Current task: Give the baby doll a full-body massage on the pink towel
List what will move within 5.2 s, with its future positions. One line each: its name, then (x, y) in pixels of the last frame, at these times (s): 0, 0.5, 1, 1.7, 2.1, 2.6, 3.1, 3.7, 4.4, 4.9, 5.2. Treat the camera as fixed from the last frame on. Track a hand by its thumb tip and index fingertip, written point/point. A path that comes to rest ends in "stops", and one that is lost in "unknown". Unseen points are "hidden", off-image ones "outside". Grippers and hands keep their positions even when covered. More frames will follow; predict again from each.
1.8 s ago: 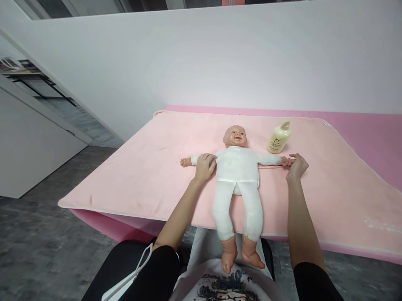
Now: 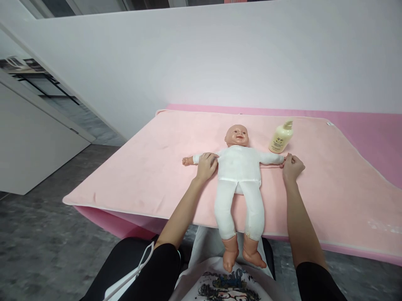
right hand: (289, 154)/(284, 160) (289, 154)/(283, 160) (288, 154)/(284, 160) (288, 161)/(285, 154) (279, 161)/(276, 153) (275, 160)/(276, 154) (279, 162)/(277, 154) (278, 163)/(274, 156) (277, 165)/(275, 156) (277, 164)/(278, 160) (277, 164)/(279, 160)

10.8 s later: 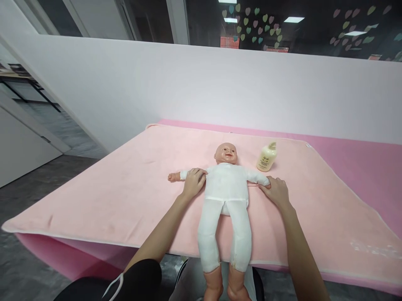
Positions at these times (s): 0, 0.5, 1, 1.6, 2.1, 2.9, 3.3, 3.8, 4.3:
left hand: (204, 175)/(208, 176) (205, 176)/(208, 176) (205, 177)/(208, 176) (205, 177)/(209, 176) (205, 177)/(209, 176) (205, 177)/(209, 176) (205, 177)/(209, 176) (206, 179)/(210, 176) (202, 222)/(209, 213)
right hand: (260, 184)/(266, 183) (261, 183)/(267, 177) (267, 168)/(266, 166) (273, 136)/(266, 136) (273, 139)/(270, 139) (272, 142)/(269, 150) (275, 144)/(277, 149) (254, 218)/(250, 217) (257, 243)/(252, 242)

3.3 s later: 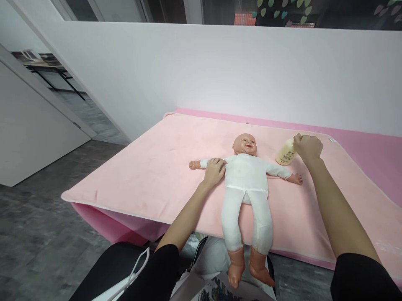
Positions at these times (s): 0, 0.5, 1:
left hand: (224, 166)/(227, 165) (225, 168)/(229, 165) (225, 206)/(231, 199)
right hand: (299, 136)/(300, 142) (275, 207)/(269, 206) (278, 231)/(271, 229)

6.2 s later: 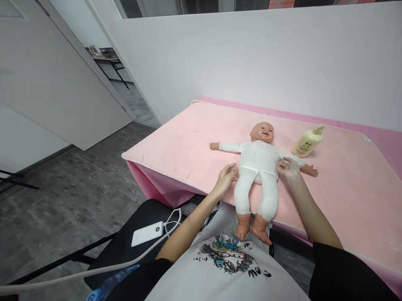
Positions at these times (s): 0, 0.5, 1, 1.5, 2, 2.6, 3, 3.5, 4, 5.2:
baby doll in white bodysuit: (258, 166) (257, 166) (255, 165) (255, 164) (255, 171) (254, 172) (254, 172) (256, 170) (256, 169) (255, 174)
left hand: (238, 169)/(237, 167) (239, 147)/(239, 147) unknown
right hand: (282, 160)/(287, 160) (282, 163)/(288, 163) (278, 159)/(282, 160) (284, 156)/(287, 159) (282, 154)/(284, 151) (272, 154)/(273, 157) (278, 153)/(282, 152) (281, 154)/(281, 156) unknown

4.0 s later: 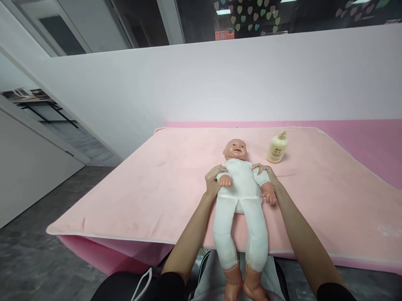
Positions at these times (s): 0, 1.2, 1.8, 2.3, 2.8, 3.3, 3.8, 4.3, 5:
left hand: (226, 176)/(224, 173) (219, 168)/(220, 161) (220, 169)/(222, 164) (221, 166)/(218, 161) (208, 165)/(210, 172) (218, 161)/(220, 164) (219, 164)/(223, 161) unknown

